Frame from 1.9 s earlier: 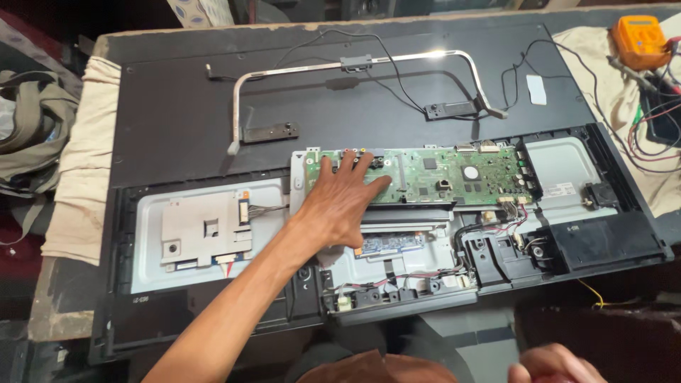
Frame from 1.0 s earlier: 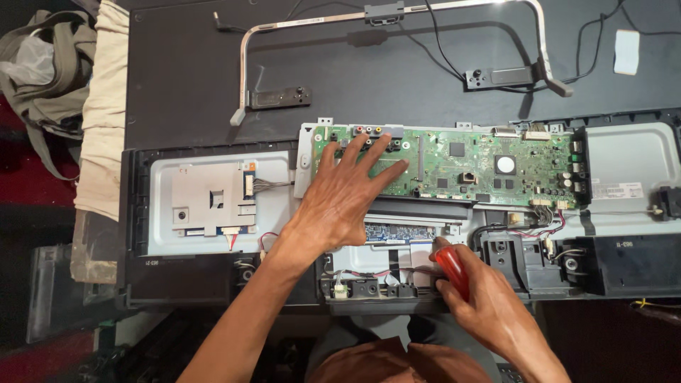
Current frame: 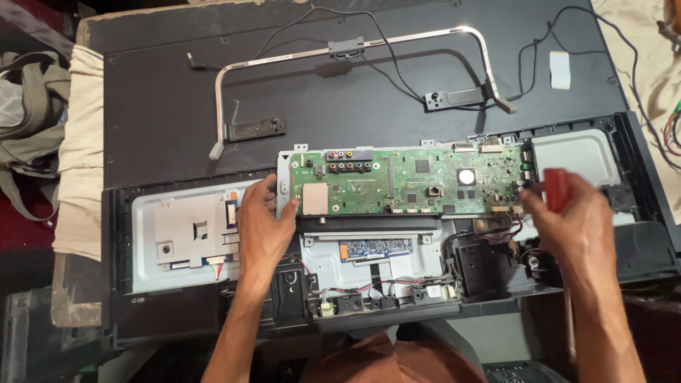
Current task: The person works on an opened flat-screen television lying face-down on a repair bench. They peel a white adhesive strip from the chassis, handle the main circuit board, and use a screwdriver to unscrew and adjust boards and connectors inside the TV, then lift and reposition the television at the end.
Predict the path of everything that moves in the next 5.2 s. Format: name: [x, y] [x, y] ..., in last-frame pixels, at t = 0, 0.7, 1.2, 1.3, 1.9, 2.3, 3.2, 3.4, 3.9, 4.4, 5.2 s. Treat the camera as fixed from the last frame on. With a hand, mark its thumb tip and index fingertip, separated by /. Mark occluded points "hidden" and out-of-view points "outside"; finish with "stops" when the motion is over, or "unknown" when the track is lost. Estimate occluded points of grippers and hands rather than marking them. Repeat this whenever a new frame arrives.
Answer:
green main circuit board on metal bracket: [406, 181] [407, 175] [410, 178] [411, 179] [410, 177] [406, 192] [404, 195] [408, 194] [412, 193] [413, 192] [408, 197]
red-handled screwdriver: [558, 197] [560, 185] [560, 188] [561, 188] [568, 191] [566, 193] [565, 190] [562, 187] [566, 187] [566, 183] [558, 190]
left hand: [294, 201]/[271, 177] [275, 179]/[273, 161] [277, 186]/[275, 166] [278, 189]/[276, 170] [276, 189]/[274, 169] [277, 210]/[274, 192] [287, 227]/[279, 198] [285, 226]/[279, 198] [285, 221]/[280, 197] [290, 222]/[281, 199] [287, 226]/[278, 203]
right hand: [526, 195]/[547, 183] [523, 187]/[541, 201] [522, 192]/[539, 191] [522, 191]/[539, 192] [527, 192]/[545, 182] [527, 195]/[544, 184] [531, 198]/[551, 196] [530, 197]/[550, 188] [534, 194]/[553, 187] [534, 193]/[551, 185] [533, 200]/[555, 190]

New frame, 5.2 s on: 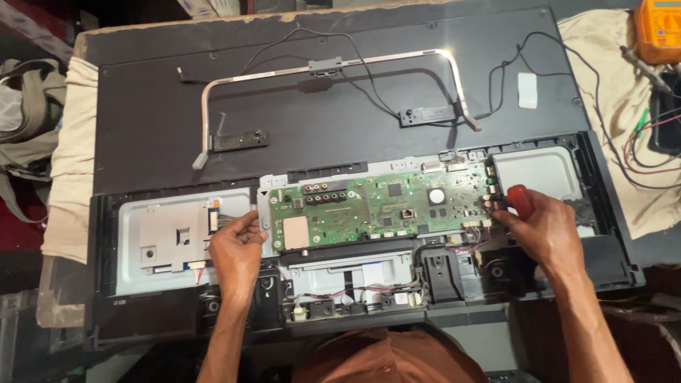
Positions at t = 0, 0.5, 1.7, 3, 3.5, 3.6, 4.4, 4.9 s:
red-handled screwdriver: [521, 204] [532, 205] [576, 225] outside [657, 170] [633, 180] [430, 267] [344, 251]
small screw: hidden hidden hidden hidden hidden hidden [383, 284] [310, 223]
left hand: [264, 234]/[256, 212] [267, 235]/[258, 218] [464, 251]/[458, 246] [437, 251]/[435, 242] [421, 261]/[421, 256] [419, 263]/[418, 258] [380, 287]/[380, 269] [235, 228]/[238, 213]
right hand: [498, 213]/[520, 204] [505, 214]/[511, 207] [559, 224]/[565, 215] outside unknown

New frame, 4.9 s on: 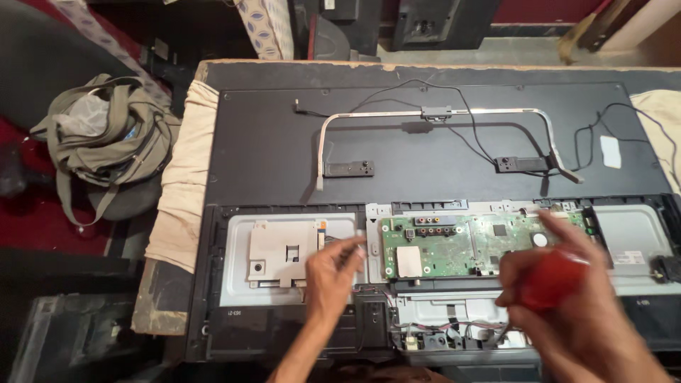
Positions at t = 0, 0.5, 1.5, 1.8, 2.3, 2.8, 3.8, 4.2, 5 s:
red-handled screwdriver: [548, 282] [504, 231] [470, 215] [460, 213] [454, 214] [452, 214] [439, 194] [425, 196] [398, 180]
small screw: [444, 255] [380, 205] [379, 216] [379, 219] [379, 218] [380, 215] hidden hidden hidden
left hand: [364, 253]/[366, 238] [378, 206]/[384, 198] [384, 217]/[388, 210] [383, 219]/[387, 212] [385, 221]/[388, 211] [384, 219]/[386, 207] [368, 229]/[381, 197] [367, 229]/[381, 199] [369, 229]/[377, 192]
right hand: [505, 307]/[529, 227] [474, 215]/[567, 211] [441, 206]/[507, 199] [434, 208]/[495, 194] [425, 211]/[486, 193] [422, 212]/[483, 195] [416, 196]/[466, 171] [404, 198]/[444, 171] [379, 186]/[393, 134]

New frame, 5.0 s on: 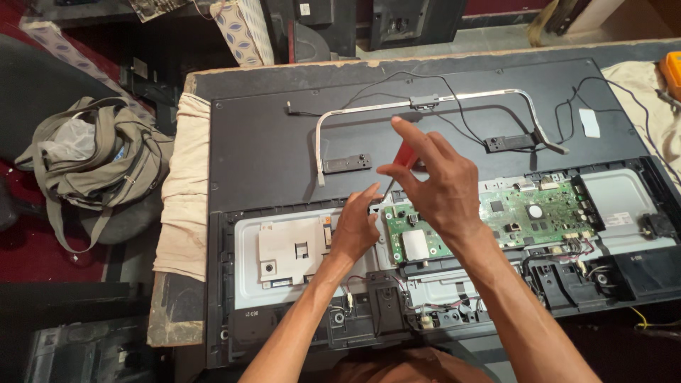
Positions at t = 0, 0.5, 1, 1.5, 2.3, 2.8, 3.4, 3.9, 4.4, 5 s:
red-handled screwdriver: [403, 160] [400, 156] [400, 160] [406, 165] [414, 166] [405, 170] [650, 141] outside outside outside
left hand: [375, 216]/[379, 179] [375, 216]/[380, 182] [374, 217]/[380, 184] [375, 219]/[383, 190] [376, 219]/[388, 190] [378, 217]/[383, 182] [380, 217]/[393, 185] [491, 235]/[491, 209] [555, 256]/[553, 232] [601, 247]/[604, 221]
right hand: [385, 168]/[395, 116] [382, 169]/[397, 111] [383, 170]/[392, 120] [389, 175]/[399, 127] [401, 180]/[408, 129] [403, 178]/[397, 136] [625, 149]/[654, 121] outside outside outside

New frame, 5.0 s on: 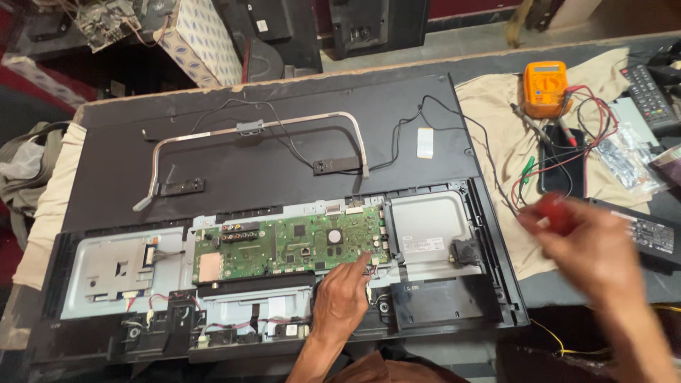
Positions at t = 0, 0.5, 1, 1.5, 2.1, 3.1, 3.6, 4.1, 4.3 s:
red-handled screwdriver: [551, 215] [406, 281] [433, 267] [494, 312] [452, 308] [442, 301] [415, 316] [469, 295] [455, 288]
small screw: hidden [375, 287] [333, 282] [322, 273] [330, 282] [331, 278] [337, 283] hidden hidden
left hand: [365, 277]/[368, 251] [375, 301]/[373, 284] [326, 286]/[328, 278] [317, 278]/[320, 267] [333, 286]/[338, 274] [332, 284]/[339, 273] [340, 290]/[343, 272] [354, 299]/[354, 273] [355, 300]/[355, 273]
right hand: [527, 225]/[533, 214] [376, 292]/[387, 291] [397, 275]/[417, 222] [475, 301]/[579, 294] [433, 298]/[514, 296] [426, 288]/[498, 282] [395, 307]/[450, 299] [449, 283]/[514, 277] [440, 283]/[496, 270]

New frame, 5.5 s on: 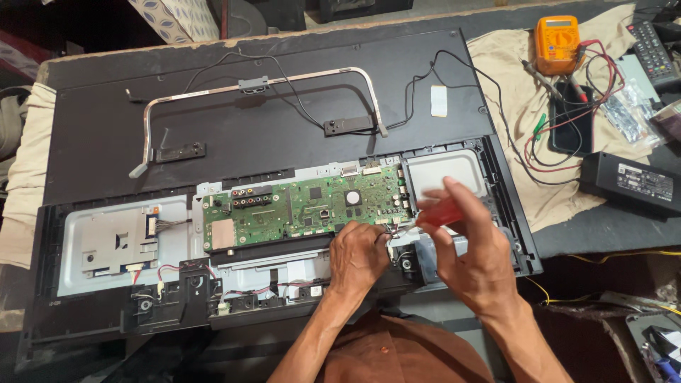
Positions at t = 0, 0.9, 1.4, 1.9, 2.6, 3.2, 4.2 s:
red-handled screwdriver: [438, 214] [429, 225] [429, 227] [428, 228] [433, 226] [432, 223] [416, 235]
left hand: [385, 235]/[383, 233] [413, 236]/[417, 232] [401, 236]/[419, 232] [402, 237]/[416, 234] [382, 239]/[398, 223] stops
right hand: [424, 227]/[453, 181] [410, 236]/[434, 192] [412, 234]/[432, 191] [409, 237]/[432, 194] [416, 232]/[434, 182] [416, 233]/[434, 184] [412, 233]/[414, 209]

